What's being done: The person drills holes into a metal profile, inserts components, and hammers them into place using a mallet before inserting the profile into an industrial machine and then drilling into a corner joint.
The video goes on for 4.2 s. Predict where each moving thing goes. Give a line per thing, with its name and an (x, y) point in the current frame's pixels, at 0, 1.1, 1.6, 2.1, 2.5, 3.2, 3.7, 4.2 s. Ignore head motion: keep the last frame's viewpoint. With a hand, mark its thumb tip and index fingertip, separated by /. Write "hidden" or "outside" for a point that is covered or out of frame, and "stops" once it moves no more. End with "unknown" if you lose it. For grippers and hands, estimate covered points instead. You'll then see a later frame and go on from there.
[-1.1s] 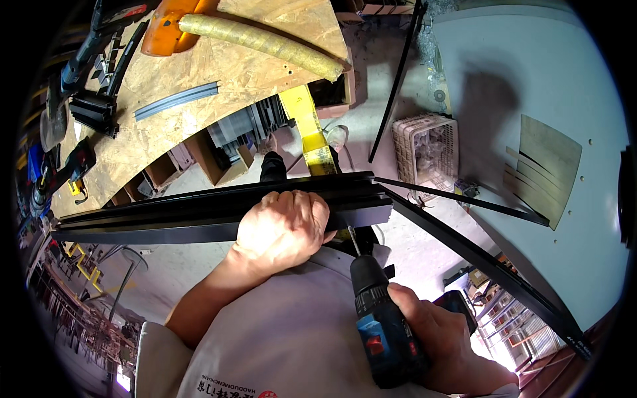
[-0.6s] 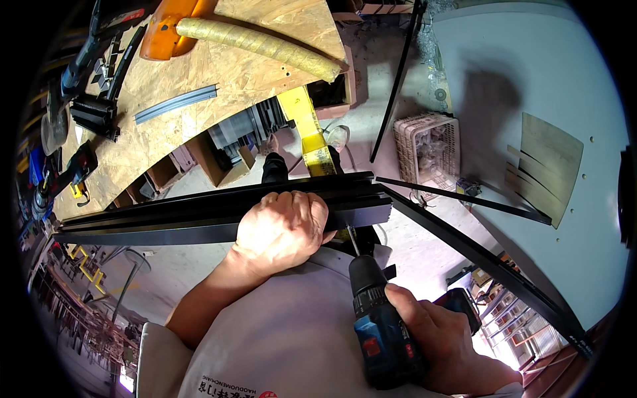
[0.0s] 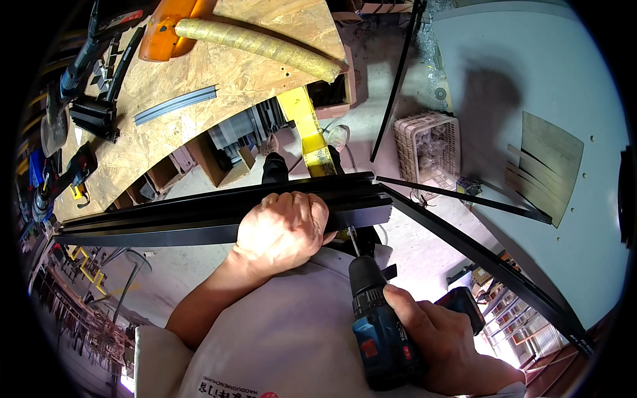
blue and black cordless drill: (381, 331) (379, 332) (382, 331) (433, 225) (407, 209) stops
right hand: (390, 342)/(394, 289) (398, 345)/(391, 288) (389, 348)/(394, 284) (418, 254)/(445, 202) (391, 231)/(410, 187) (395, 231)/(406, 190) (394, 233)/(404, 191) (395, 227)/(407, 188)

